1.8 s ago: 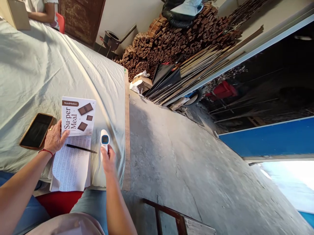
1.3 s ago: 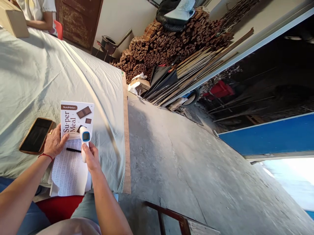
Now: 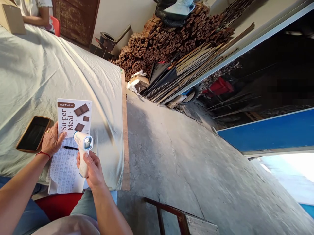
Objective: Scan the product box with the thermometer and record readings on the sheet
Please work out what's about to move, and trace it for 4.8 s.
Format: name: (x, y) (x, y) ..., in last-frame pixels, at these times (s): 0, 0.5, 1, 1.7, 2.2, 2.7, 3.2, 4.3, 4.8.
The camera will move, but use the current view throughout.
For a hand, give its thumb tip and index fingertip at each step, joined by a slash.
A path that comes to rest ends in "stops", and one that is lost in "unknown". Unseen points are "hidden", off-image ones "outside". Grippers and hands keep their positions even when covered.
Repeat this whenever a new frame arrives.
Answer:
white and blue infrared thermometer: (83, 149) (107, 145) stops
black pen: (75, 149) (75, 149) (80, 149) (98, 164) stops
right hand: (84, 153)/(79, 160) (106, 148)/(109, 145) (89, 152)/(86, 153) (89, 159)/(87, 160) (87, 158)/(86, 161) (88, 159)/(86, 160) stops

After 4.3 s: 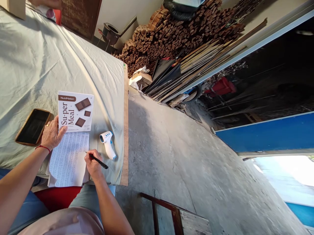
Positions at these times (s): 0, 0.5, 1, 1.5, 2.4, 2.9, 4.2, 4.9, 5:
white and blue infrared thermometer: (107, 143) (107, 143) (107, 143) (107, 143) (94, 127) (81, 114) (109, 133) (109, 140) (109, 140)
black pen: (97, 160) (98, 160) (101, 162) (88, 152) (79, 137) (79, 137) (79, 137) (89, 135) (106, 145)
left hand: (66, 126)/(62, 117) (65, 126)/(61, 118) (66, 126)/(61, 118) (65, 126)/(61, 117) (63, 125)/(60, 117) (62, 126)/(58, 119) (63, 117)/(61, 111) stops
right hand: (88, 154)/(87, 156) (89, 153)/(88, 156) (91, 153)/(89, 155) (93, 152)/(89, 149) (91, 130)/(89, 134) (76, 116)/(78, 123) (104, 137)/(108, 135) (92, 140)/(91, 140) (92, 143)/(92, 142)

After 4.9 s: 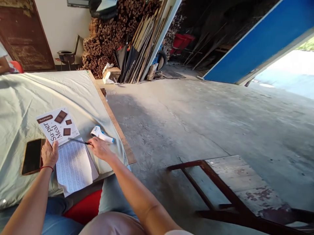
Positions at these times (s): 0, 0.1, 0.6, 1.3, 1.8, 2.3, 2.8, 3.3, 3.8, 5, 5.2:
black pen: (80, 142) (97, 141) (93, 154) (93, 154) (94, 154) (93, 154) (93, 156) (93, 158) (95, 163) stops
right hand: (87, 145)/(87, 145) (87, 147)/(87, 146) (84, 156)/(85, 158) (84, 157)/(85, 159) (85, 156)/(86, 159) (85, 157)/(86, 159) (85, 157)/(86, 159) (85, 159)/(86, 161) (85, 164)/(88, 165) stops

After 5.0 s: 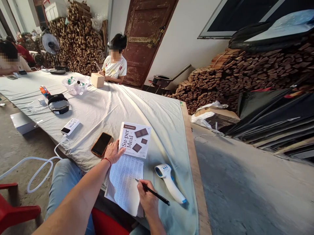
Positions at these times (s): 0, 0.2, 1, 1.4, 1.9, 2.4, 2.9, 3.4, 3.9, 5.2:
white and blue infrared thermometer: (169, 181) (169, 181) (169, 181) (169, 181) (169, 181) (169, 181) (169, 181) (169, 181) (167, 171) (142, 153)
black pen: (153, 192) (152, 191) (156, 186) (157, 186) (157, 186) (157, 186) (157, 186) (153, 188) (138, 161) (138, 161)
right hand: (139, 180)/(138, 183) (138, 180)/(138, 183) (139, 176)/(139, 178) (140, 176)/(139, 179) (140, 177)/(139, 178) (141, 177)/(140, 178) (141, 177)/(140, 179) (151, 180)/(147, 172) (162, 176)/(169, 171) (139, 154)/(134, 157)

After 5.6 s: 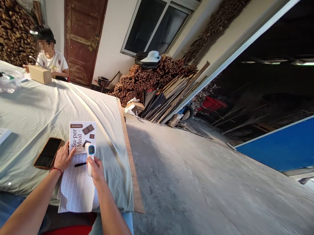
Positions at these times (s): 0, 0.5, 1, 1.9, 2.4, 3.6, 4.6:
white and blue infrared thermometer: (90, 155) (112, 162) (113, 162) (114, 166) stops
black pen: (84, 163) (84, 163) (84, 163) (109, 178) (105, 178) stops
right hand: (89, 156)/(88, 164) (109, 164)/(108, 166) (112, 167)/(113, 160) (98, 175)/(96, 176) (95, 175)/(94, 176) (96, 175)/(95, 177) (98, 175)/(97, 177)

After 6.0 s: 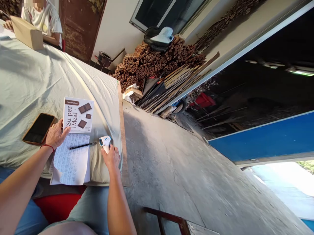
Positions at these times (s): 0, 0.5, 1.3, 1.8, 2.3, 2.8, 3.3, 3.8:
white and blue infrared thermometer: (105, 144) (85, 132) (86, 131) (95, 134) (106, 140) (107, 142) stops
black pen: (82, 146) (82, 146) (82, 146) (82, 146) (82, 146) (87, 147) (97, 158) (96, 159)
right hand: (104, 150)/(109, 146) (82, 134)/(84, 141) (82, 132)/(81, 138) (91, 136)/(88, 143) (104, 145)/(105, 139) (95, 149)/(91, 148) (86, 156)/(84, 157) (85, 156)/(83, 157)

